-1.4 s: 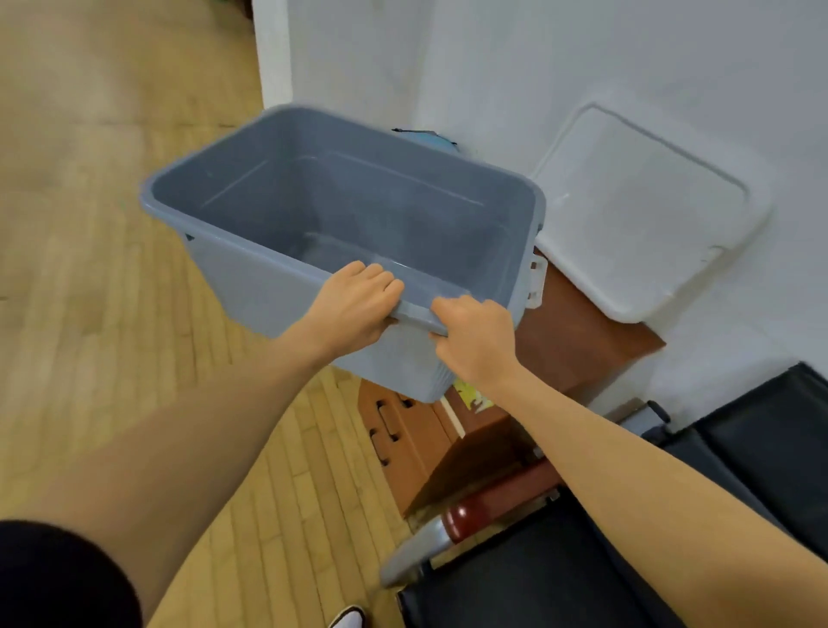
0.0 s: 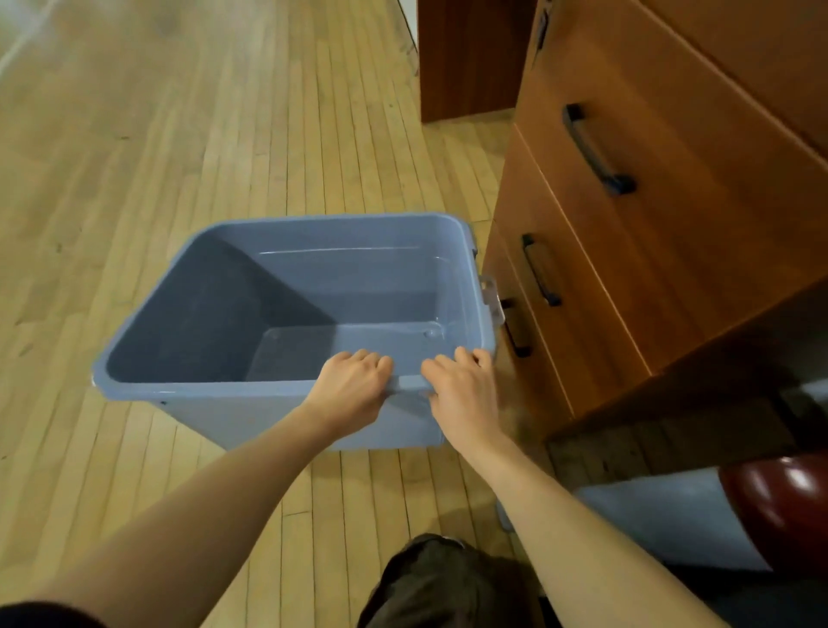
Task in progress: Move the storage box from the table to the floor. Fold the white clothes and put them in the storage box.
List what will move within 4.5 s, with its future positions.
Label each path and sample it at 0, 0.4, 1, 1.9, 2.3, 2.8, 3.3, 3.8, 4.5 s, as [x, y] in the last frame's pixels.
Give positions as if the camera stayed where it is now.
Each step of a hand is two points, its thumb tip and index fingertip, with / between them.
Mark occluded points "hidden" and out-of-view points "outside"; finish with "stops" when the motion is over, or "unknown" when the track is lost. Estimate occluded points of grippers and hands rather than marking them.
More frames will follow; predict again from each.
blue-gray plastic storage box: [310, 324] [319, 365] [293, 406] [269, 449] hidden hidden hidden hidden hidden
left hand: [368, 411]/[369, 391] [378, 421]/[381, 405] [371, 464]/[381, 451] [615, 497]/[607, 486] unknown
right hand: [437, 398]/[435, 395] [443, 407]/[438, 402] [430, 436]/[428, 428] [672, 566]/[655, 540] unknown

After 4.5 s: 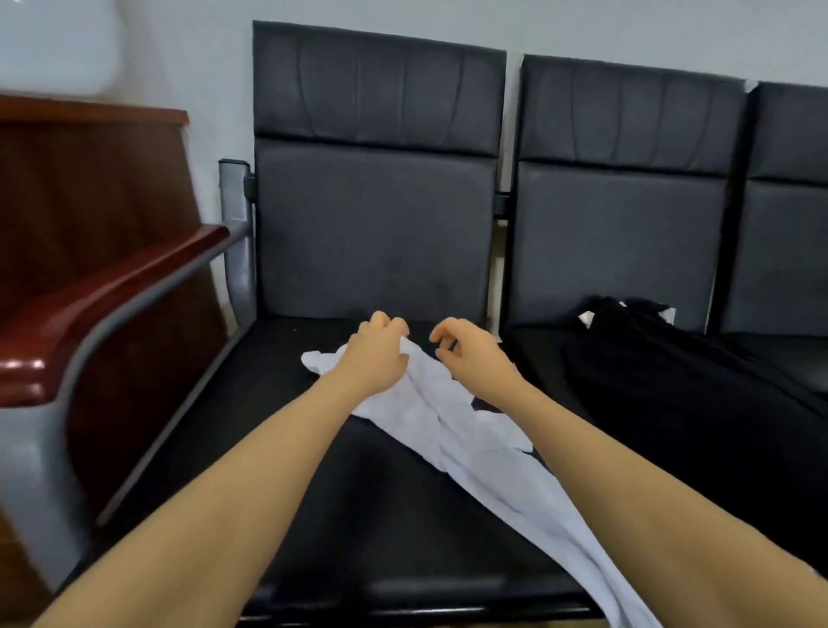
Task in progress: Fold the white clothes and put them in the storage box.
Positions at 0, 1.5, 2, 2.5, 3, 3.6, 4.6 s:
white tank top: [466, 440] [408, 409] [390, 430] [397, 435] [364, 422] [351, 417] [329, 361]
left hand: [405, 352]/[404, 329] [346, 387]/[356, 385] [309, 397]/[327, 389] [392, 419]/[388, 407] [335, 396]/[347, 387] [300, 386]/[306, 375] [226, 168]/[247, 153]
right hand: [440, 346]/[432, 341] [445, 363]/[434, 354] [430, 408]/[405, 399] [437, 406]/[405, 379] [418, 415]/[380, 384] [409, 399]/[406, 405] [469, 178]/[446, 167]

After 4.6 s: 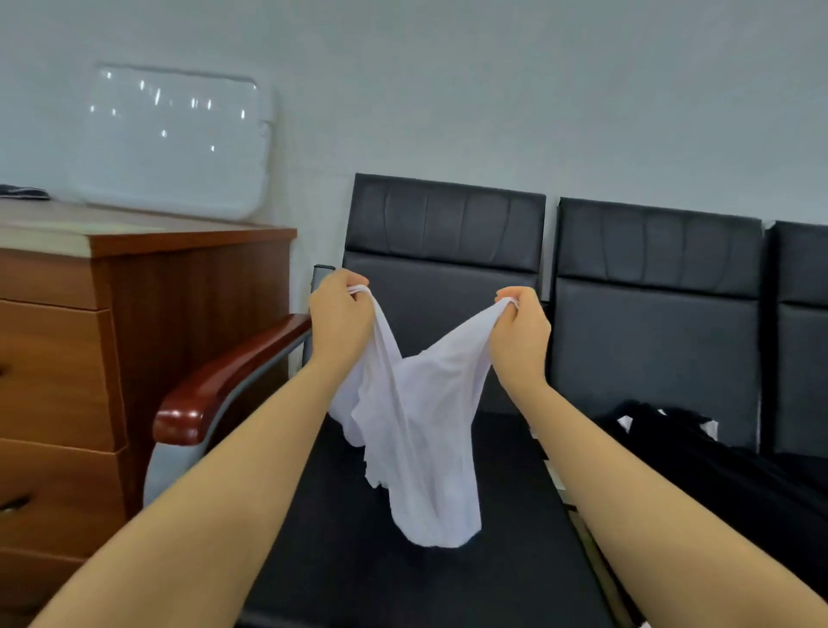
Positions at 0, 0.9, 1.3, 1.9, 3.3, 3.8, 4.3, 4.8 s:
white tank top: [420, 427] [458, 413] [467, 420] [461, 417] [472, 418] [426, 491] [419, 497] [423, 489]
left hand: [349, 290]/[361, 280] [339, 213]/[343, 202] [342, 221]/[355, 203] [368, 239]/[394, 219] [355, 161]/[341, 190] [346, 334]/[345, 345] [353, 385]/[355, 382] [340, 379]/[363, 365]
right hand: [514, 303]/[497, 294] [634, 216]/[622, 201] [632, 246]/[612, 238] [637, 248]/[624, 244] [651, 174]/[653, 205] [519, 344]/[532, 353] [497, 385]/[496, 387] [503, 389]/[496, 389]

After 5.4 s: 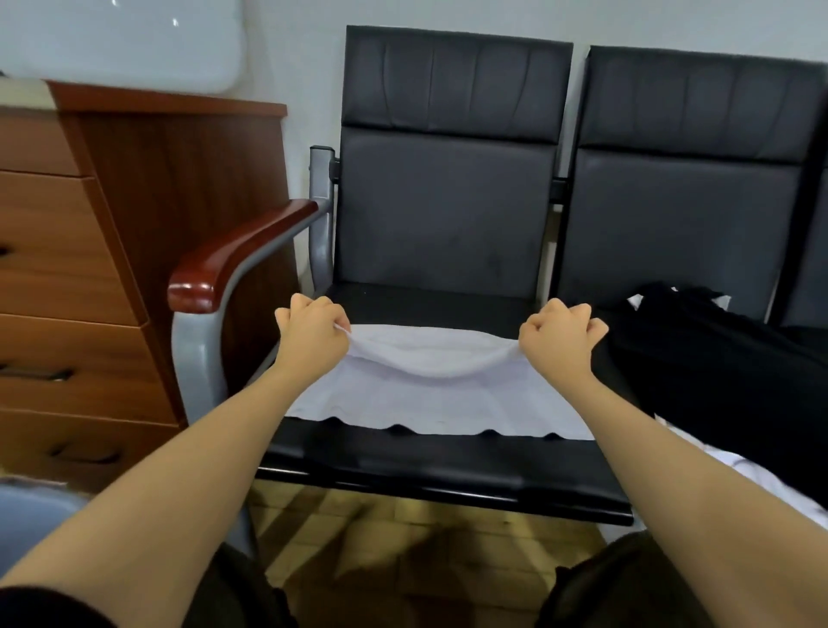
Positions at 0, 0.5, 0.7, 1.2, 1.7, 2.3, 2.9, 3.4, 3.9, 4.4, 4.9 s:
white tank top: [433, 382] [415, 383] [416, 367] [407, 365] [410, 364] [465, 370] [489, 369] [431, 350] [416, 346] stops
left hand: [327, 321]/[342, 332] [379, 378]/[363, 357] [381, 364]/[366, 343] [314, 348]/[299, 343] [338, 329]/[345, 309] [426, 324]/[438, 326] [505, 333]/[499, 332] [417, 343]/[406, 331] [431, 368]/[420, 359] [403, 371]/[409, 371] [392, 326]/[393, 318]
right hand: [542, 327]/[543, 341] [435, 371]/[447, 354] [436, 363]/[447, 346] [431, 355]/[436, 338] [434, 345]/[435, 333] [488, 370]/[514, 355] [535, 346]/[527, 340] [456, 344]/[454, 350] [459, 360]/[452, 359] [486, 368]/[460, 368] [447, 332]/[447, 343]

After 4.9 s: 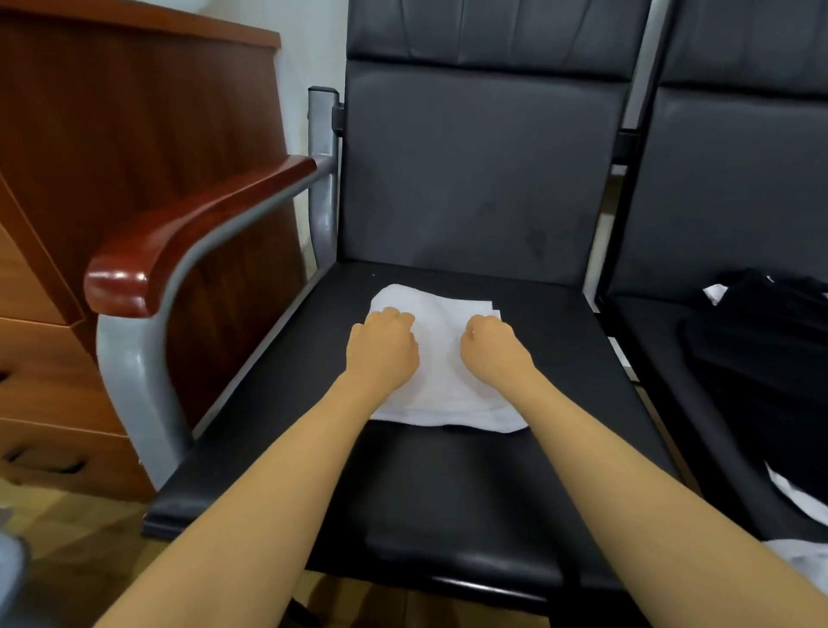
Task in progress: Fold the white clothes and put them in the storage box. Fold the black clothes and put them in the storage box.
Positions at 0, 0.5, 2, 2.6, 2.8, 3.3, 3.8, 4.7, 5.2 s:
white tank top: [440, 360] [437, 362] outside outside outside outside outside outside hidden
left hand: [405, 326]/[407, 313] [378, 334]/[366, 307] outside outside outside outside outside [372, 287]/[387, 284] [694, 319]/[699, 321]
right hand: [477, 334]/[477, 349] [490, 338]/[506, 347] outside outside outside outside outside [471, 283]/[452, 288] [759, 337]/[755, 324]

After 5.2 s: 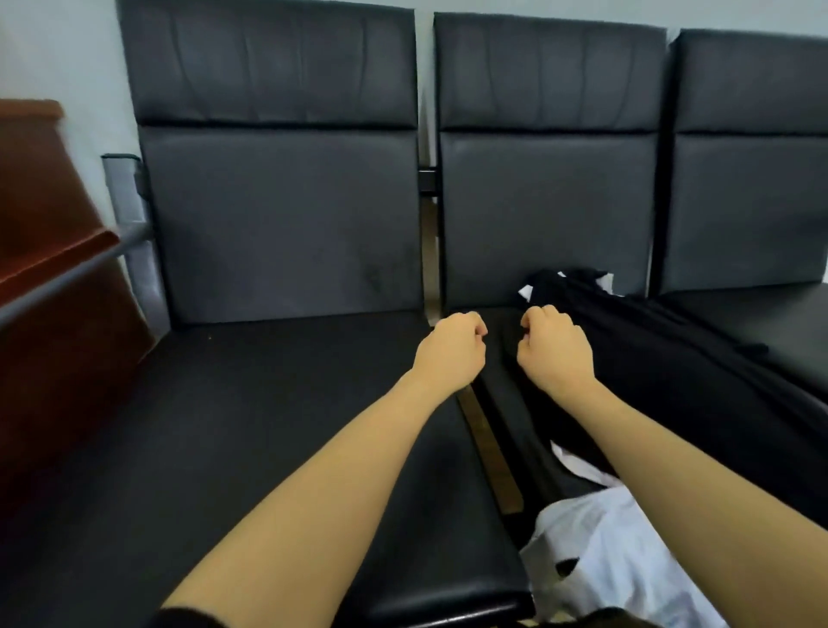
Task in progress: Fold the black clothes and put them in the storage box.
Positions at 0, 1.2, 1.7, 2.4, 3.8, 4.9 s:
black garment: [692, 401] [605, 382] [284, 406] [310, 413] [214, 437] [160, 396]
left hand: [473, 331]/[482, 330] [420, 279]/[441, 275] [225, 299]/[242, 276] [291, 429]/[289, 405] [189, 360]/[209, 344] [136, 184]/[149, 170]
right hand: [527, 333]/[526, 323] [469, 289]/[481, 296] [269, 294]/[282, 283] [310, 415]/[316, 389] [270, 401]/[278, 352] [342, 212]/[315, 192]

